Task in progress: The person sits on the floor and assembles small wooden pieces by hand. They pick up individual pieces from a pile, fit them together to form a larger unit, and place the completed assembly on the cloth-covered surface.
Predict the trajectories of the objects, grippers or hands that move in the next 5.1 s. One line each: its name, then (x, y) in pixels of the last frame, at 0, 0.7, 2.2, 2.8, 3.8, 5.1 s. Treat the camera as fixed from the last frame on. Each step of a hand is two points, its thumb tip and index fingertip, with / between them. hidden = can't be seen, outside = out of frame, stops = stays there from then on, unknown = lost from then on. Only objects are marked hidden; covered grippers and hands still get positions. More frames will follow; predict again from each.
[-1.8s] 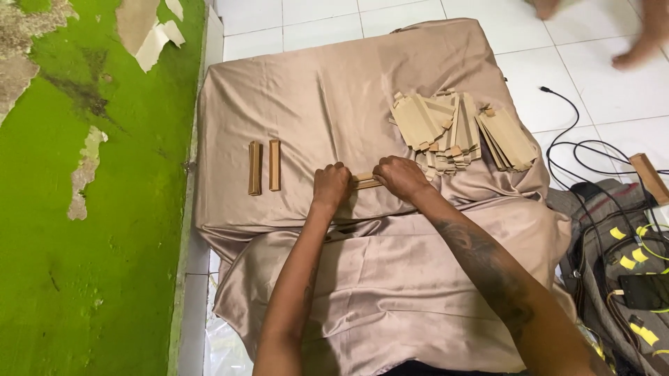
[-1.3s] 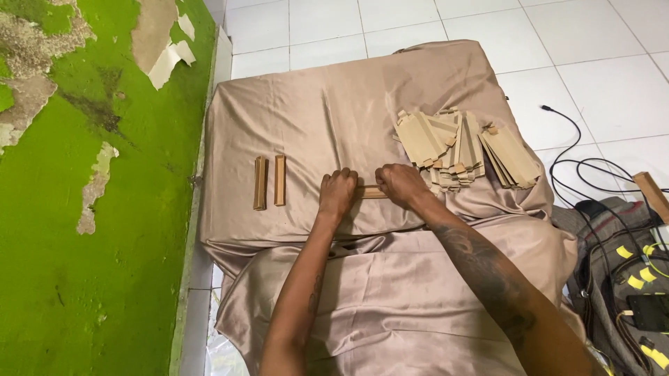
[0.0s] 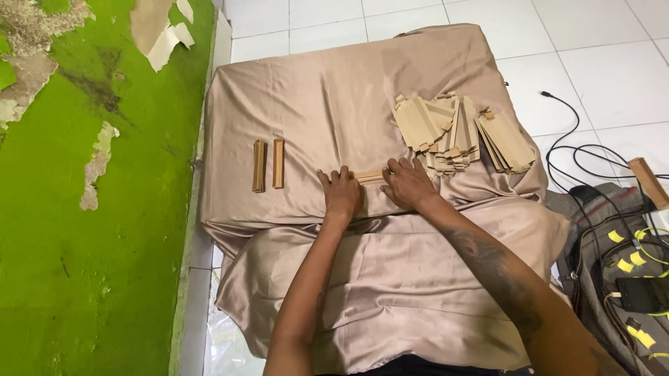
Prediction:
left hand: (355, 187)/(350, 183) (353, 176)/(348, 174) (348, 175)/(354, 176) (353, 191)/(361, 172) (360, 204)/(356, 189) (363, 205)/(356, 158)
right hand: (383, 188)/(386, 175) (380, 176)/(382, 171) (375, 175)/(367, 169) (367, 193)/(372, 181) (379, 207)/(373, 191) (376, 208)/(366, 149)

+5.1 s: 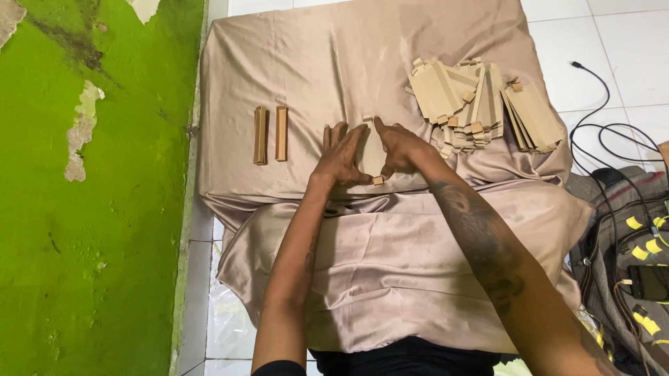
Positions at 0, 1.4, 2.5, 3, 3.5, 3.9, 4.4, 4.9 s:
right hand: (387, 187)/(379, 122) (385, 182)/(372, 156) (375, 181)/(379, 178) (378, 183)/(381, 180) (380, 183)/(384, 179) (379, 175)/(382, 166) (376, 166)/(376, 152) (376, 134)/(373, 130)

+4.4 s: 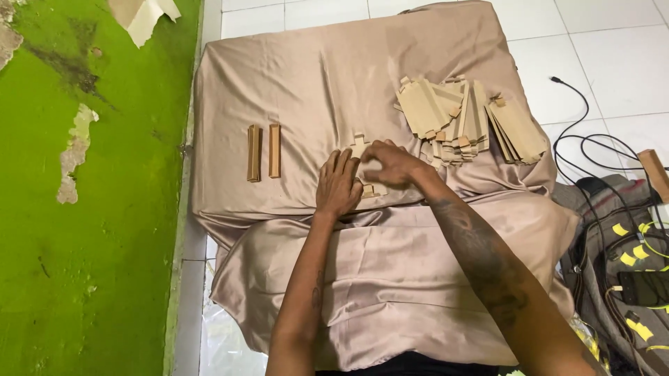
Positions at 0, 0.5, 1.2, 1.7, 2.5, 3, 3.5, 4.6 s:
left hand: (358, 181)/(359, 160) (371, 190)/(356, 147) (370, 190)/(357, 148) (369, 179)/(356, 146) (359, 175)/(351, 162) (345, 174)/(344, 173) (347, 178)/(345, 179) (378, 197)/(362, 177)
right hand: (365, 180)/(366, 167) (365, 150)/(362, 145) (366, 167)/(360, 151) (372, 201)/(368, 176) (400, 173)/(397, 168) (386, 181)/(385, 168) (392, 171)/(394, 170) (378, 195)/(381, 179)

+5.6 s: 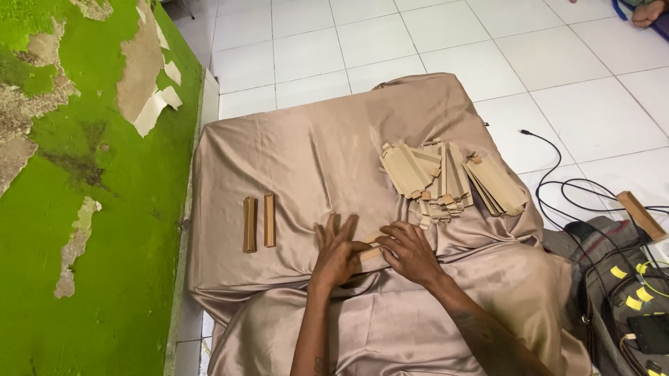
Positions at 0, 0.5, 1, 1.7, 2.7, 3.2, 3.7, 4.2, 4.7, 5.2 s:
brown cardboard box blank: (369, 256) (365, 240) (369, 238) (365, 241) (366, 240) (364, 237) (362, 236) (361, 242) (371, 229) (363, 227)
left hand: (357, 260)/(368, 250) (353, 248)/(348, 250) (362, 258)/(354, 248) (357, 253)/(359, 246) (360, 251)/(360, 247) (369, 264)/(356, 247) (379, 262)/(356, 240) (362, 265)/(366, 251) (371, 262)/(370, 260) (372, 257)/(369, 256)
right hand: (382, 249)/(378, 241) (384, 247)/(382, 244) (390, 245)/(381, 242) (392, 247)/(379, 240) (387, 249)/(372, 243) (383, 248)/(381, 237) (383, 253)/(383, 237) (383, 277)/(373, 255) (377, 263)/(381, 257) (375, 253)/(375, 249)

